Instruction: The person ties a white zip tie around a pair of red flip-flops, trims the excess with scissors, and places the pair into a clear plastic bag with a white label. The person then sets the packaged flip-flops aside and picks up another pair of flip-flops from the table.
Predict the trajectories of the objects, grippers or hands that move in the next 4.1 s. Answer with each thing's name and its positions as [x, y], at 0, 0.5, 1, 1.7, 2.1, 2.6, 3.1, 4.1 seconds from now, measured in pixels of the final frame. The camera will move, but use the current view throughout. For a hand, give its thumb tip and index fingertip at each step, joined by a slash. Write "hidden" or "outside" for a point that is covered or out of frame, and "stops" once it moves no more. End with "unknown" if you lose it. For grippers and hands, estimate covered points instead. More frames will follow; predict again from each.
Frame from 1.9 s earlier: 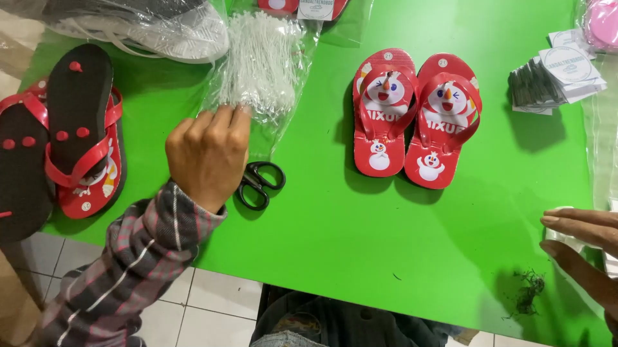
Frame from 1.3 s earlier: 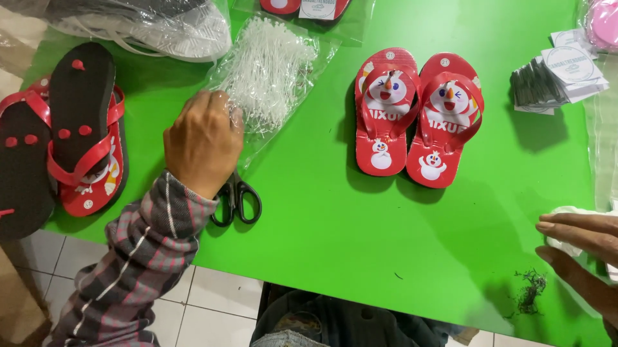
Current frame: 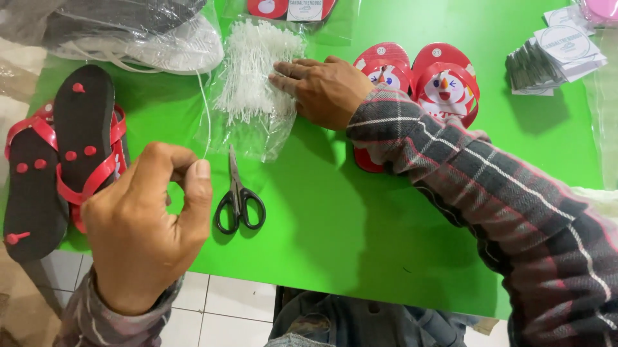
white zip tie: [208, 116] [371, 95] [504, 144] [487, 183] [468, 247] [377, 136] [397, 120] [456, 161]
black-handled scissors: [237, 195] [237, 195] [237, 195] [237, 195] [237, 195] [237, 195] [288, 214] [404, 259]
left hand: [193, 160]/[190, 174] [346, 120]/[326, 122] [448, 164]/[422, 167] [469, 181]/[482, 154] [448, 191]/[455, 186] [299, 78]/[281, 62] [335, 86]/[324, 76] [408, 137]/[407, 127]
right hand: [295, 100]/[269, 73] [418, 110]/[399, 42] [526, 140]/[504, 129] [489, 201]/[468, 211] [453, 210]/[448, 245] [352, 226]/[345, 203] [279, 248]/[263, 238] [411, 255]/[401, 250]

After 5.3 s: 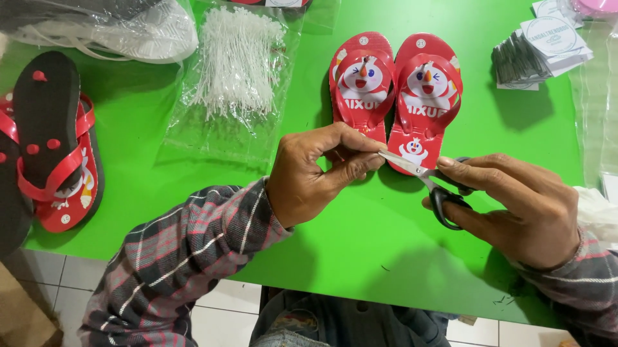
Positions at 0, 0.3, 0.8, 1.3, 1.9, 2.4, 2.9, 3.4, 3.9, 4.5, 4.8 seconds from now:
white zip tie: hidden hidden hidden [413, 199] [395, 204] [390, 206] [386, 207] [381, 209] [384, 210] [387, 201] [390, 196]
black-handled scissors: [431, 180] [432, 184] [432, 180] [429, 187] [430, 189] [429, 191] [428, 193] stops
left hand: [379, 162]/[381, 152] [379, 172]/[384, 156] [379, 165]/[383, 152] [382, 169]/[385, 158] [384, 175]/[384, 164] [384, 174]/[387, 166] [389, 181]/[387, 169] [381, 181]/[388, 173] [383, 184]/[387, 178] stops
right hand: [442, 203]/[446, 168] [442, 204]/[446, 172] [443, 200]/[452, 170] [432, 204]/[444, 170] [437, 210]/[447, 176] [426, 218]/[445, 175] [426, 217]/[445, 179] [427, 217]/[447, 176] [429, 221]/[439, 184] stops

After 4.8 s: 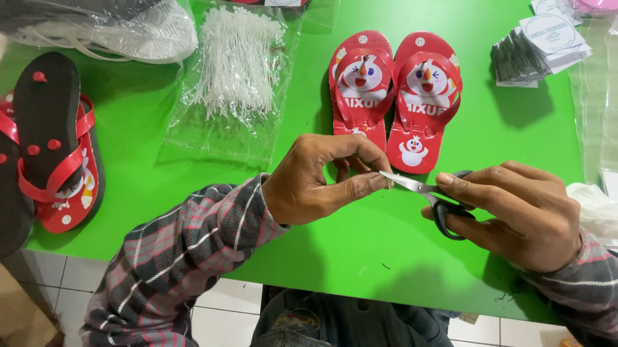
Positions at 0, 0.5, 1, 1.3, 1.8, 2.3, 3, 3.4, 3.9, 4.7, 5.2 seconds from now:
white zip tie: [390, 193] [396, 231] [415, 231] [415, 221] [422, 239] [419, 207] [421, 197] [420, 198] [454, 153] [441, 141] [446, 147]
black-handled scissors: [431, 193] [449, 196] [447, 183] [444, 180] [436, 186] [445, 185] [458, 184] [456, 193] [519, 178] [433, 191] [431, 194]
left hand: [384, 181]/[386, 176] [394, 196]/[392, 194] [406, 202]/[410, 194] [412, 198]/[417, 191] [414, 203]/[422, 198] [414, 209]/[414, 200] [412, 201]/[409, 195] [410, 201]/[407, 195] [401, 181]/[398, 177] [391, 177]/[393, 170] [389, 177]/[396, 171]
right hand: [432, 216]/[442, 181] [423, 224]/[431, 184] [420, 214]/[426, 180] [420, 215]/[425, 180] [424, 219]/[426, 182] [435, 221]/[441, 176] [429, 203]/[454, 169] [431, 204]/[461, 177] [473, 191]/[537, 145] [417, 211]/[452, 181] [406, 212]/[445, 186]

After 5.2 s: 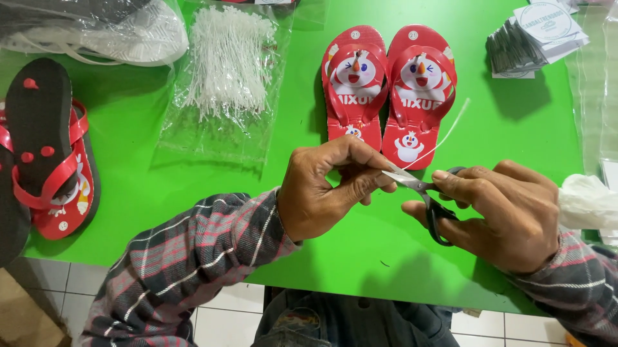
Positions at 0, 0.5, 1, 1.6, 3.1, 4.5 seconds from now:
white zip tie: [440, 144] [453, 146] [438, 126] [451, 161] [402, 185] [395, 134]
black-handled scissors: [428, 191] [431, 190] [423, 196] [429, 193] [439, 192] [498, 149]
left hand: [384, 175]/[390, 169] [385, 180]/[391, 170] [390, 183]/[388, 173] [386, 182]/[391, 172] [389, 187]/[394, 177] [368, 124]/[361, 127]
right hand: [403, 210]/[442, 183] [407, 210]/[448, 178] [398, 222]/[437, 186] [404, 216]/[446, 180] [416, 221]/[457, 177] [508, 179]/[518, 140]

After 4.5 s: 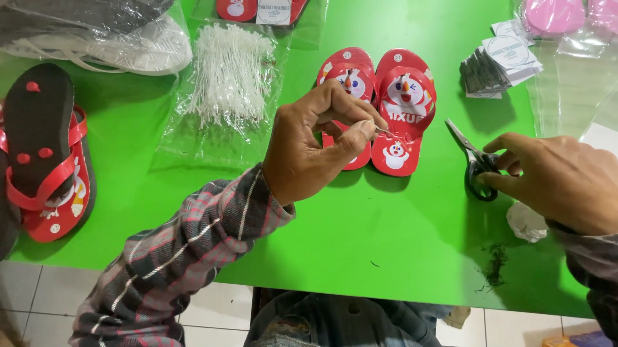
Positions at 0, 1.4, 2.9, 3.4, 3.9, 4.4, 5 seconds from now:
white zip tie: [391, 135] hidden [386, 100] [384, 104] stops
left hand: [368, 126]/[361, 129] [368, 108]/[358, 87] [386, 104]/[377, 105] [381, 106]/[386, 88] [381, 106]/[384, 99] [382, 106]/[379, 106] [382, 102]/[380, 104]
right hand: [485, 185]/[492, 151] [442, 123]/[461, 126] [390, 107]/[393, 102] [392, 105]/[393, 100] [393, 103]/[391, 103] [394, 104]/[401, 102] [392, 109]/[391, 105]

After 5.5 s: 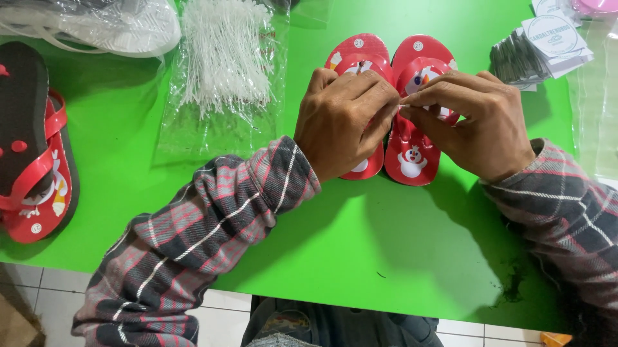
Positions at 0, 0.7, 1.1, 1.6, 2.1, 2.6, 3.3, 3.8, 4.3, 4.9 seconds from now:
white zip tie: [400, 106] [401, 110] [398, 110] [395, 109] [395, 113] [397, 110] [391, 129] [384, 127] [388, 111] [395, 121]
left hand: [397, 100]/[393, 103] [397, 106]/[394, 106] [398, 105]/[391, 107] [388, 108]/[387, 106] [390, 111]/[386, 112] [392, 110]/[383, 107] [374, 117]/[369, 107] [380, 175]/[376, 137] [384, 178]/[376, 137] [387, 180]/[372, 137]
right hand: [404, 107]/[405, 106] [405, 109]/[403, 111] [406, 108]/[401, 111] [401, 107]/[402, 107] [397, 112]/[400, 112] [398, 112]/[403, 110] [494, 135]/[499, 109] [391, 142]/[392, 122] [394, 123]/[397, 121] [409, 125]/[402, 105]

